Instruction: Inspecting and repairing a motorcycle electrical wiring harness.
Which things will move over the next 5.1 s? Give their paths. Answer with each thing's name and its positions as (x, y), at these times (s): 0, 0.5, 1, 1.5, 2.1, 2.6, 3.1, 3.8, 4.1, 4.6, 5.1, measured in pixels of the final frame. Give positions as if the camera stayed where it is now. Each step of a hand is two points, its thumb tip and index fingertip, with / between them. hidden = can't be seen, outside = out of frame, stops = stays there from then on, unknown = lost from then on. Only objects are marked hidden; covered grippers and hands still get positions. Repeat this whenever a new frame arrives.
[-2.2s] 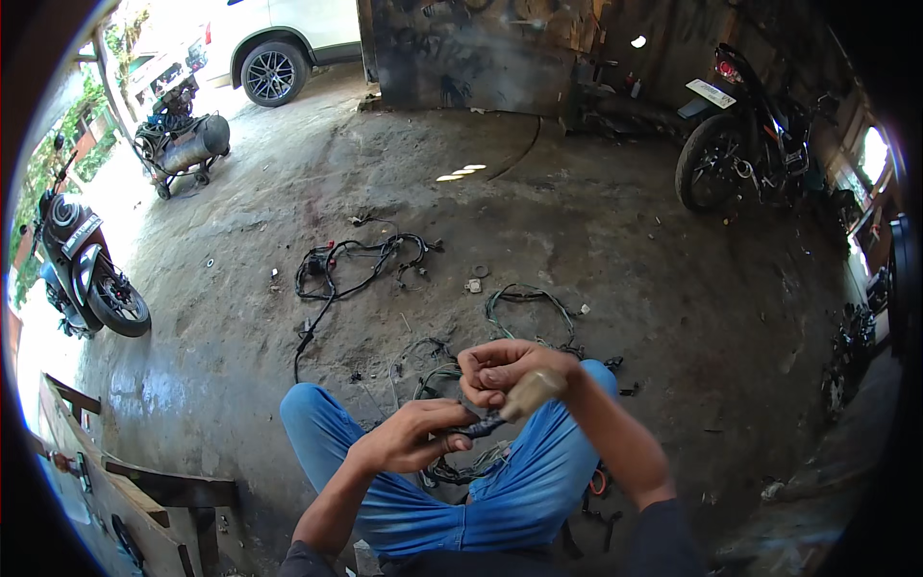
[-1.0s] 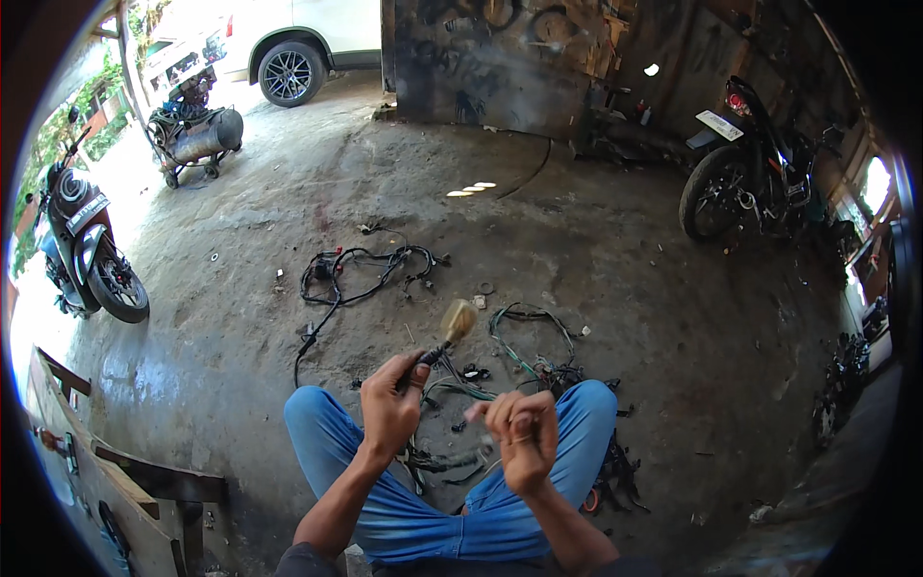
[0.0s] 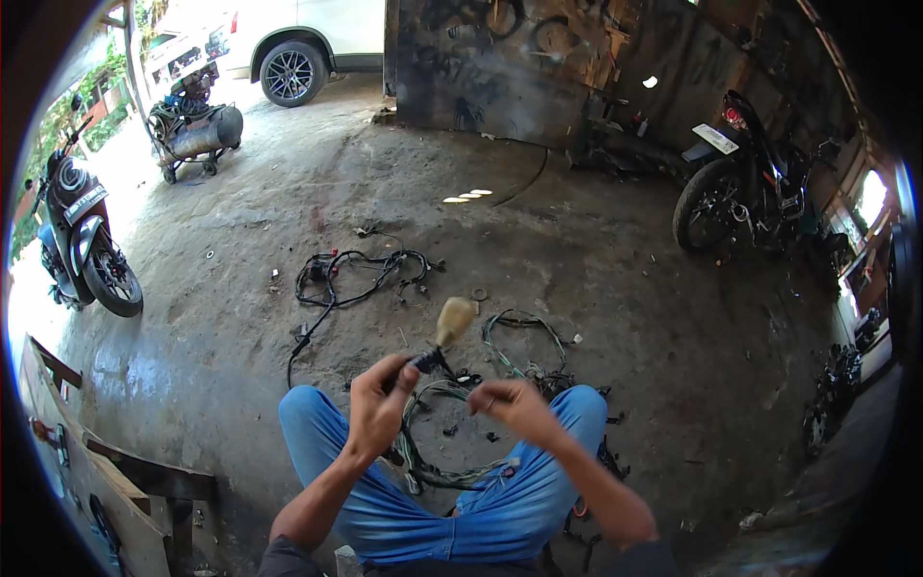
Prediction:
wiring harness with yellowish connector cover: (425, 362) (407, 360) (430, 391) (488, 444) (458, 366) (457, 376) (429, 360) (466, 394) (477, 416) (454, 401) (396, 342)
strip of black electrical tape: (451, 376) (448, 382) (474, 399) (531, 373) hidden hidden (439, 377) (481, 381) (496, 379) (458, 387) (420, 393)
left hand: (416, 378)/(419, 367) (400, 381)/(401, 363) (412, 403)/(419, 389) (464, 449)/(477, 437) (445, 370)/(442, 386) (443, 382)/(454, 383) (421, 369)/(419, 391) (460, 407)/(455, 389) (465, 434)/(472, 406) (444, 415)/(445, 402) (390, 347)/(394, 341)
right hand: (473, 404)/(467, 404) (498, 421)/(481, 417) (506, 391)/(496, 388) (588, 304)/(583, 296) (470, 369)/(459, 334) (457, 390)/(449, 371) (450, 392)/(444, 387) (502, 375)/(503, 368) (507, 337)/(503, 334) (473, 420)/(473, 420) (446, 458)/(443, 454)

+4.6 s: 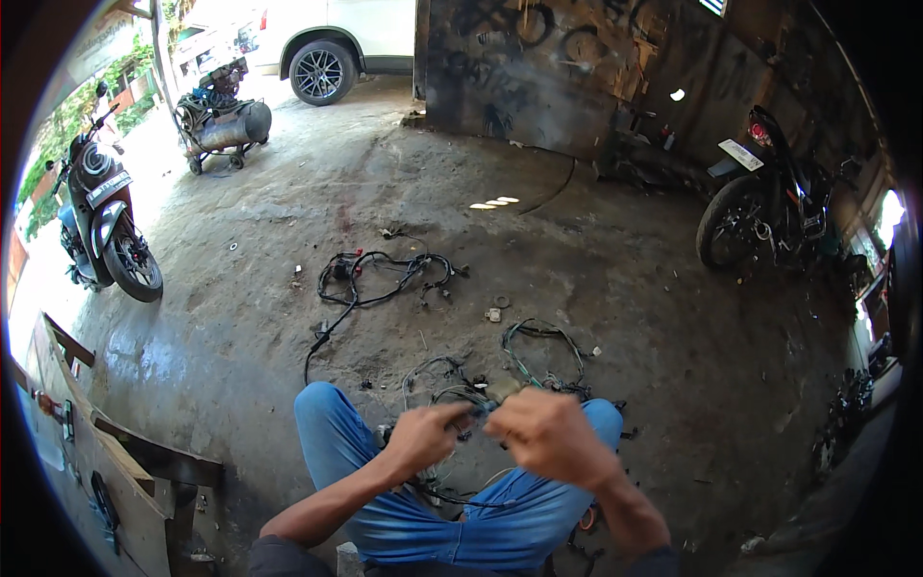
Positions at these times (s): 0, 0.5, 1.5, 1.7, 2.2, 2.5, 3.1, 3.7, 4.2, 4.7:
wiring harness with yellowish connector cover: (479, 408) (428, 346) (466, 397) (507, 462) (403, 319) (462, 386) (484, 420) (496, 429) (494, 426) (485, 408)
strip of black electrical tape: (485, 395) (447, 398) (522, 427) (573, 435) (459, 379) (565, 363) hidden hidden (521, 447) (509, 434)
left hand: (468, 421)/(470, 409) (421, 350)/(425, 344) (447, 395)/(458, 383) (476, 452)/(493, 443) (388, 319)/(395, 319) (451, 391)/(459, 375) (476, 422)/(476, 413) (487, 423)/(492, 426) (477, 415)/(491, 432) (480, 409)/(490, 416)
right hand: (498, 429)/(499, 429) (466, 464)/(463, 459) (601, 450)/(596, 452) (658, 387)/(651, 389) (532, 486)/(533, 478) (693, 318)/(684, 325) (571, 364)/(554, 343) (552, 370)/(510, 385) (529, 402)/(507, 408) (497, 394)/(490, 387)

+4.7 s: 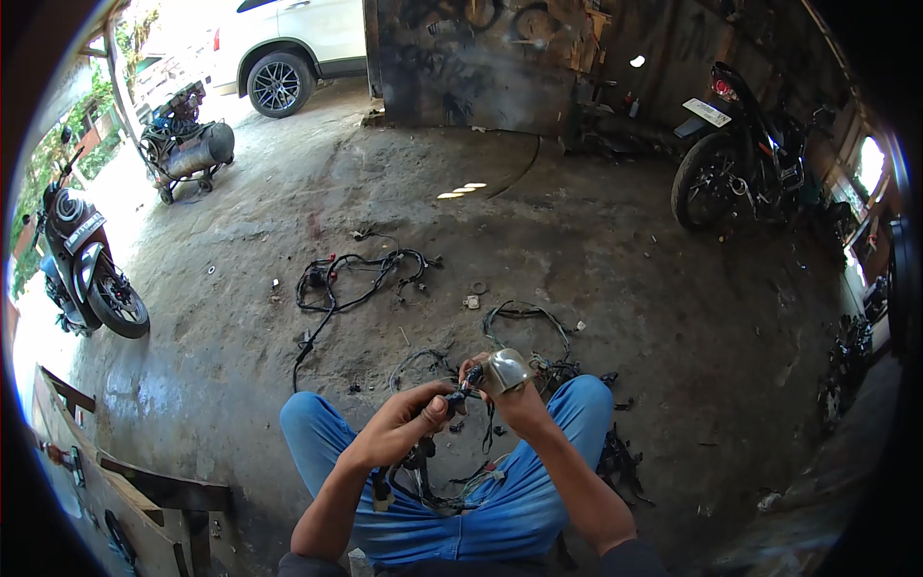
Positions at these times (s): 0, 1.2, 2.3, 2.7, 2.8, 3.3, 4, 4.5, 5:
wiring harness with yellowish connector cover: (459, 398) (476, 390) (438, 375) (488, 424) (476, 416) (343, 339) (402, 343) (387, 335) (388, 348)
strip of black electrical tape: (489, 421) (491, 373) (520, 359) (529, 355) (524, 345) (652, 398) hidden hidden hidden
left hand: (449, 399)/(464, 405) (472, 407)/(470, 392) (441, 358)/(445, 343) (474, 434)/(481, 412) (469, 432)/(473, 412) (339, 351)/(354, 343) (391, 337)/(414, 320) (370, 330)/(393, 304) (378, 356)/(380, 316)
right hand: (471, 382)/(464, 376) (494, 348)/(499, 343) (482, 397)/(477, 393) (574, 263)/(573, 262) (581, 253)/(582, 255) (662, 369)/(662, 366) (622, 471)/(624, 464) (619, 466)/(624, 457) (612, 483)/(610, 473)

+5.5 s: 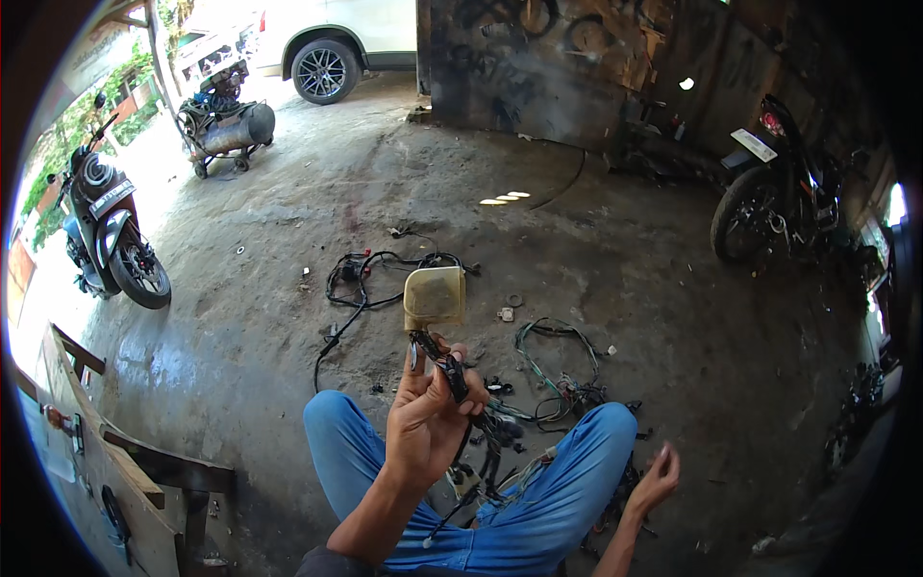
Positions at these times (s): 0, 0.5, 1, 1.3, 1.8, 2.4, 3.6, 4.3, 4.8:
wiring harness with yellowish connector cover: (451, 375) (462, 397) (473, 403) (472, 403) (510, 420) (523, 395) (480, 356) (460, 334) (460, 323)
strip of black electrical tape: hidden hidden hidden hidden hidden hidden (496, 377) (477, 373) (476, 374)
left hand: (439, 373)/(440, 344) (448, 399)/(437, 361) (459, 398)/(465, 370) (461, 394)/(462, 351) (488, 428)/(493, 406) (523, 399)/(511, 410) (459, 336)/(457, 374) (445, 325)/(452, 359) (443, 318)/(446, 349)
right hand: (661, 452)/(660, 448) (480, 420)/(491, 396) (496, 404)/(500, 391) (518, 394)/(503, 368) (515, 414)/(522, 396) (541, 402)/(530, 394) (513, 395)/(508, 389) (498, 416)/(502, 412) (518, 437)/(516, 437)

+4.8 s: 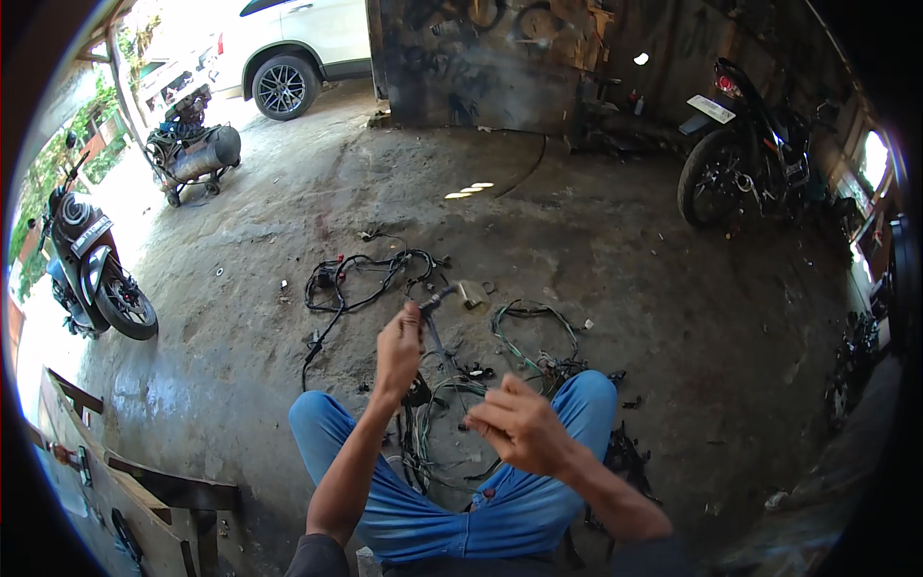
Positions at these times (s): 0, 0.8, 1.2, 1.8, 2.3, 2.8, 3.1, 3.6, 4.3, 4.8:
wiring harness with yellowish connector cover: (425, 310) (399, 302) (392, 327) (490, 377) (479, 374) (482, 379) (485, 386) (503, 428) (490, 394) (486, 396)
strip of black electrical tape: (441, 353) (428, 386) (655, 381) hidden hidden hidden hidden hidden hidden hidden
left hand: (408, 307)/(416, 336) (371, 295)/(385, 322) (375, 329)/(393, 340) (481, 391)/(474, 382) (471, 385)/(474, 377) (475, 390)/(477, 387) (477, 402)/(469, 388) (479, 447)/(490, 432) (479, 410)/(471, 399) (465, 393)/(472, 400)
right hand: (491, 410)/(489, 410) (472, 476)/(473, 472) (653, 405)/(657, 394) (617, 472)/(624, 464) (625, 456)/(630, 453) (501, 399)/(514, 371) (488, 401)/(497, 393) (509, 391)/(511, 383) (514, 429)/(510, 424) (500, 411)/(511, 401)

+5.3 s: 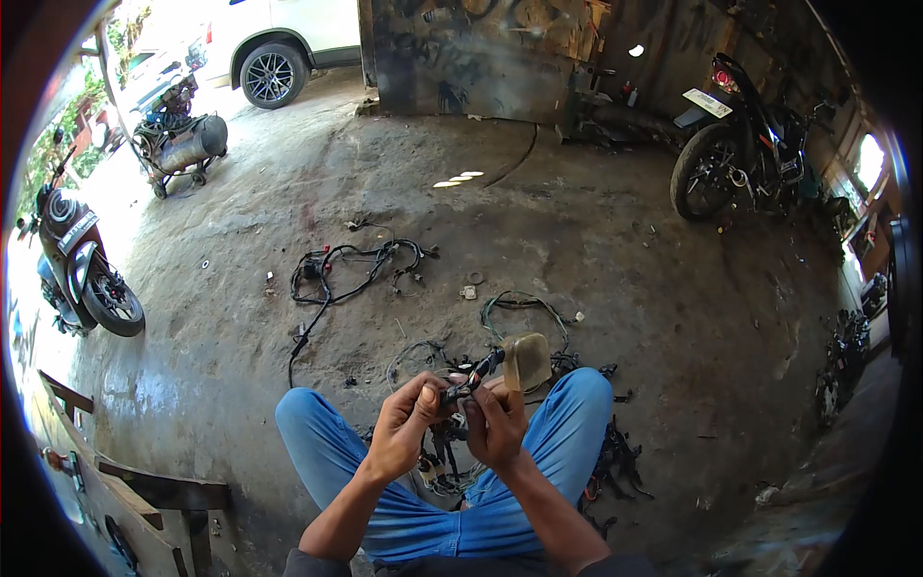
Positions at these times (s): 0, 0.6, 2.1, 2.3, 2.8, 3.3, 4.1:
wiring harness with yellowish connector cover: (459, 392) (460, 378) (482, 424) (434, 348) (434, 366) (427, 330) (383, 329)
strip of black electrical tape: hidden hidden (494, 384) (479, 384) (446, 383) (432, 369) (411, 394)
left hand: (433, 388)/(453, 399) (456, 389)/(459, 408) (458, 400)/(451, 383) (429, 346)/(414, 340) (413, 351)/(394, 338) (413, 323)/(396, 320) (371, 316)/(359, 313)
right hand: (473, 396)/(474, 378) (486, 360)/(477, 363) (547, 296)/(539, 313) (499, 364)/(496, 377) (453, 391)/(454, 386) (452, 426)/(448, 421) (446, 476)/(448, 469)

